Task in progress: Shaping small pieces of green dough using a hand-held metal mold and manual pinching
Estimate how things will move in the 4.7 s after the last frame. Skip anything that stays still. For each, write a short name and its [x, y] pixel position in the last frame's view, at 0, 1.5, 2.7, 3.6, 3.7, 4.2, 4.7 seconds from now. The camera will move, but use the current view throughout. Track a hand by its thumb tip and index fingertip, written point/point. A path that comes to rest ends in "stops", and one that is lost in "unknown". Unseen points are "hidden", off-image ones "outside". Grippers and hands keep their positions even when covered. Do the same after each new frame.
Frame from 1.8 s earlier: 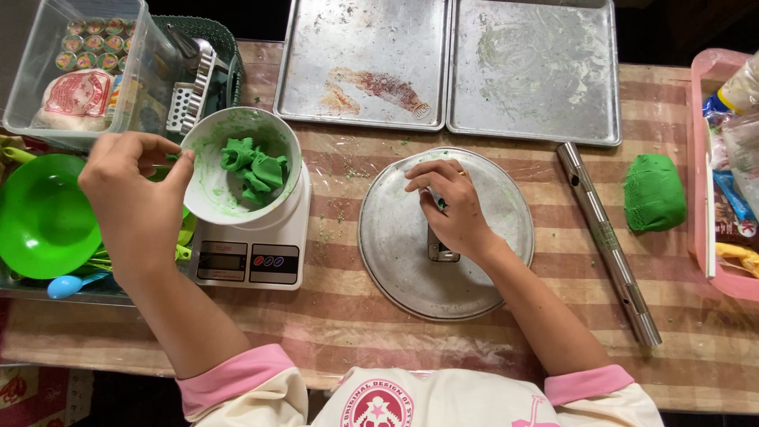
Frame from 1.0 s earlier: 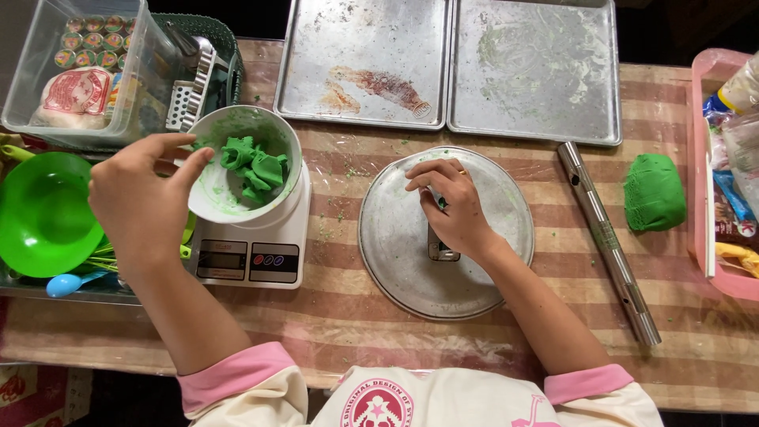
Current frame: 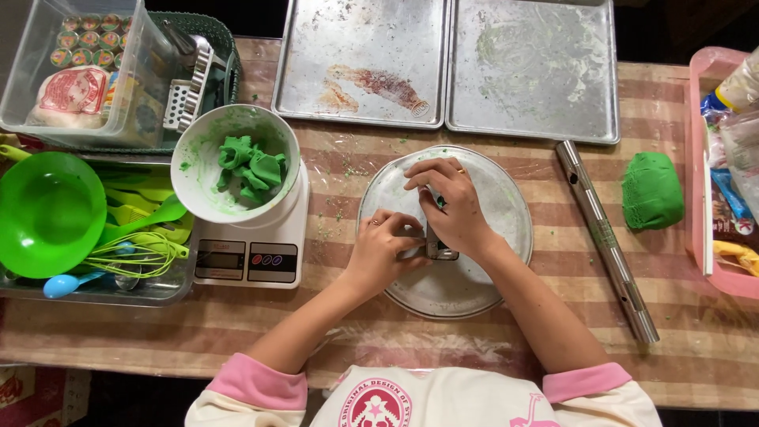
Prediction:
left hand: [427, 261]/[424, 246] [421, 249]/[423, 242] [422, 240]/[423, 211] [419, 207]/[420, 195] stops

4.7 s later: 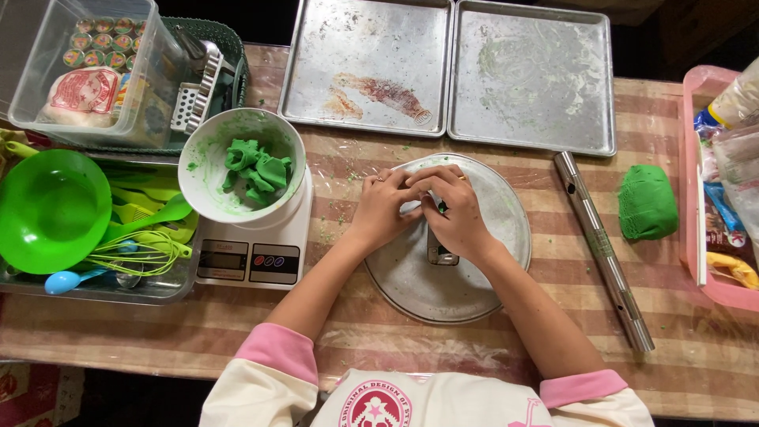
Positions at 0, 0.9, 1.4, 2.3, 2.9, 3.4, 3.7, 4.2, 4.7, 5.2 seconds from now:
metal dough mold with black handle: [441, 230] [440, 231] [441, 231] [443, 219] [443, 217] [462, 200] [462, 200] [458, 204] [449, 205] [454, 192]
left hand: [419, 212]/[419, 201] [421, 212]/[420, 199] [420, 212]/[420, 198] [423, 208]/[424, 203] [422, 207]/[424, 201] [423, 208]/[424, 202] [418, 188]/[418, 156] [438, 216]/[445, 195] [435, 224]/[439, 197] [448, 228]/[448, 211]
right hand: [424, 192]/[408, 195] [423, 191]/[408, 194] [422, 193]/[409, 196] [443, 216]/[450, 173] [446, 212]/[447, 167] [467, 205]/[476, 147] [468, 200]/[477, 165] [458, 207]/[462, 173] [443, 214]/[448, 184] [456, 203]/[461, 175]

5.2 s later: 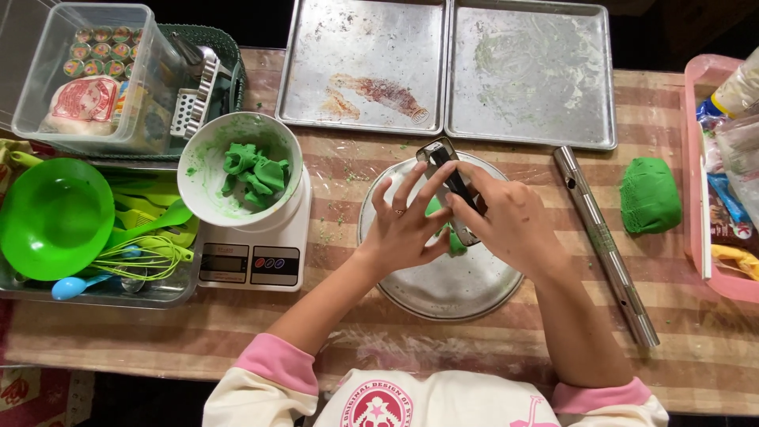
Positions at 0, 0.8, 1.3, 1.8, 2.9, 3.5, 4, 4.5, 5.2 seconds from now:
metal dough mold with black handle: [451, 190] [446, 185] [447, 185] [522, 191] [557, 216] stops
green dough star: [434, 208] [434, 208] [434, 208] [434, 208] [417, 184] [426, 173] [421, 179] stops
left hand: [446, 226]/[446, 209] [443, 228]/[452, 216] [453, 224]/[459, 224] [421, 197]/[422, 174] [428, 189]/[413, 171] [426, 181]/[420, 161] [424, 183]/[423, 168] stops
right hand: [453, 201]/[458, 173] [458, 193]/[454, 167] [458, 191]/[455, 164] [519, 184]/[532, 173] [425, 189]/[429, 164] [432, 180]/[429, 175] [431, 184]/[431, 174] [430, 187]/[429, 180] [433, 182]/[432, 182]

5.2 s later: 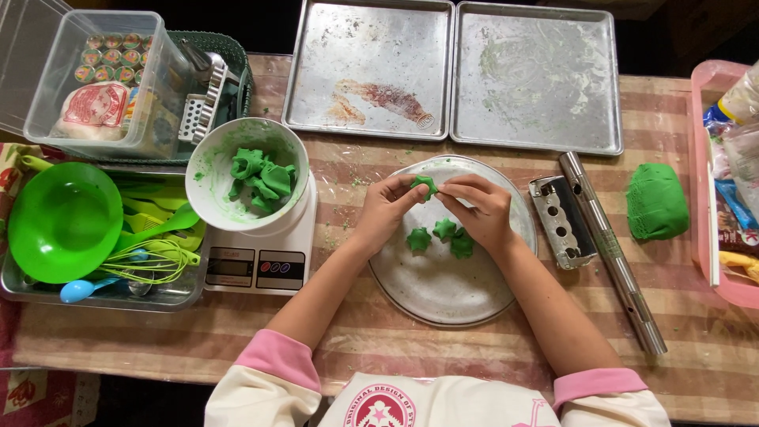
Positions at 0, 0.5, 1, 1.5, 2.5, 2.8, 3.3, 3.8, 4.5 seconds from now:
left hand: [429, 187]/[428, 176] [431, 187]/[429, 176] [425, 188]/[420, 176] [430, 192]/[429, 185] [427, 190]/[427, 183] [433, 204]/[429, 186] [430, 194]/[431, 182] stops

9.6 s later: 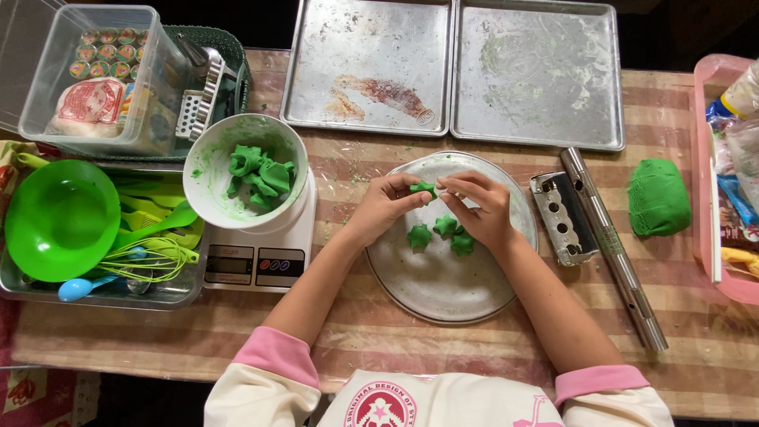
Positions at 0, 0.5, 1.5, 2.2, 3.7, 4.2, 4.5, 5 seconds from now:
right hand: [440, 188]/[437, 181] [436, 193]/[434, 192] [430, 203]/[434, 187] [436, 193]/[439, 187] stops

